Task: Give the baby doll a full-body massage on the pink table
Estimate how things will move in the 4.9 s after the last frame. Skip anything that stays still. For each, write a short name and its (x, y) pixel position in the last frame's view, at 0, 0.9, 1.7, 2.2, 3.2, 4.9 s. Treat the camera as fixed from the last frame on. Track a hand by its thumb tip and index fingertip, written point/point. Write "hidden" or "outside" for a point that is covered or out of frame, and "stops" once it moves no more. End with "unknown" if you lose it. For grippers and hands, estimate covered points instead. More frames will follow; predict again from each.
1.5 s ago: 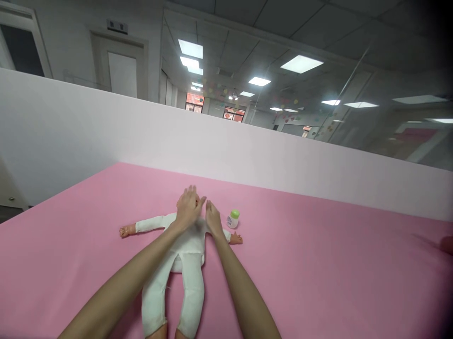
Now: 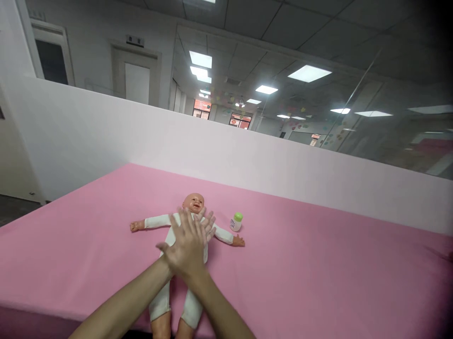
baby doll in white onesie: (188, 243) (188, 243) (191, 238) (191, 238) (191, 238) (192, 234)
left hand: (177, 213)/(186, 201) (184, 197)/(190, 197) (197, 196)/(194, 198) (192, 196)/(193, 199) (192, 194)/(192, 203) (192, 210)/(193, 203)
right hand: (157, 243)/(171, 212) (209, 205)/(210, 201) (200, 198)/(202, 197) (203, 198)/(199, 201) (202, 197)/(200, 198) (197, 212)/(198, 196)

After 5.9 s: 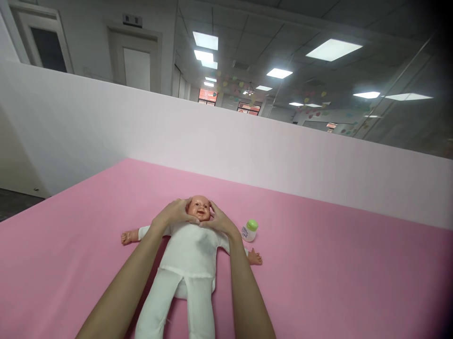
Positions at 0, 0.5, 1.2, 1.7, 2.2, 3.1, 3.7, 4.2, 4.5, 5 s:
right hand: (199, 224)/(201, 201) (204, 220)/(205, 199) (204, 229)/(204, 229) (248, 253)/(245, 256) (250, 257)/(256, 248) (215, 254)/(212, 247) (255, 239)/(257, 234) (197, 273)/(184, 270) (244, 245)/(246, 240) (245, 242)/(249, 237)

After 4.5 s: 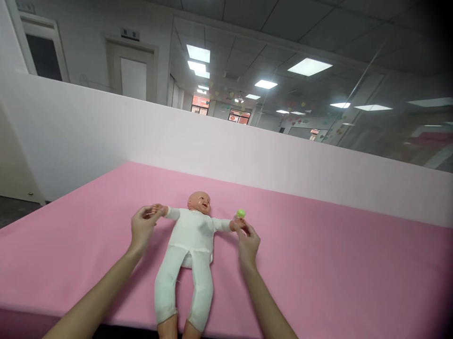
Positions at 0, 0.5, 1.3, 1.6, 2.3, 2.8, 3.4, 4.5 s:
left hand: (165, 211)/(161, 212) (163, 208)/(157, 209) (151, 209)/(146, 212) (151, 209)/(147, 212) (177, 218)/(175, 217) (151, 211)/(146, 214) (182, 224)/(180, 224) (182, 226)/(180, 227)
right hand: (234, 224)/(236, 221) (235, 222)/(238, 219) (242, 228)/(244, 228) (243, 226)/(245, 226) (224, 229)/(225, 223) (243, 228)/(245, 226) (213, 234)/(212, 230) (214, 237)/(211, 233)

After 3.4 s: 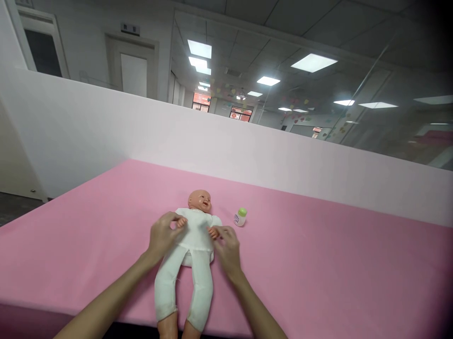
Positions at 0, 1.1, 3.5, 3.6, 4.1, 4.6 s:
left hand: (184, 221)/(182, 222) (183, 223)/(181, 225) (151, 209)/(143, 211) (165, 202)/(161, 202) (229, 207)/(238, 212) (216, 207)/(235, 205)
right hand: (215, 232)/(213, 228) (215, 235)/(212, 231) (248, 231)/(252, 233) (252, 226)/(253, 224) (247, 225)/(240, 210) (216, 217)/(220, 201)

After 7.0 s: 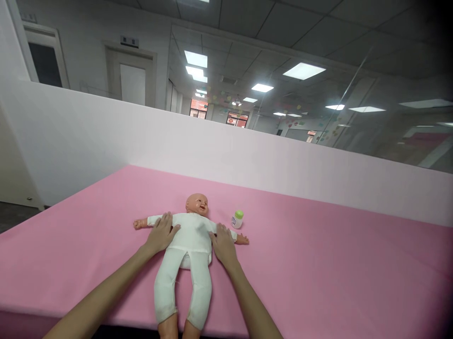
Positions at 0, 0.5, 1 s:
left hand: (179, 226)/(173, 216) (193, 225)/(190, 213) (176, 226)/(170, 216)
right hand: (211, 232)/(217, 225) (199, 226)/(205, 215) (212, 234)/(217, 225)

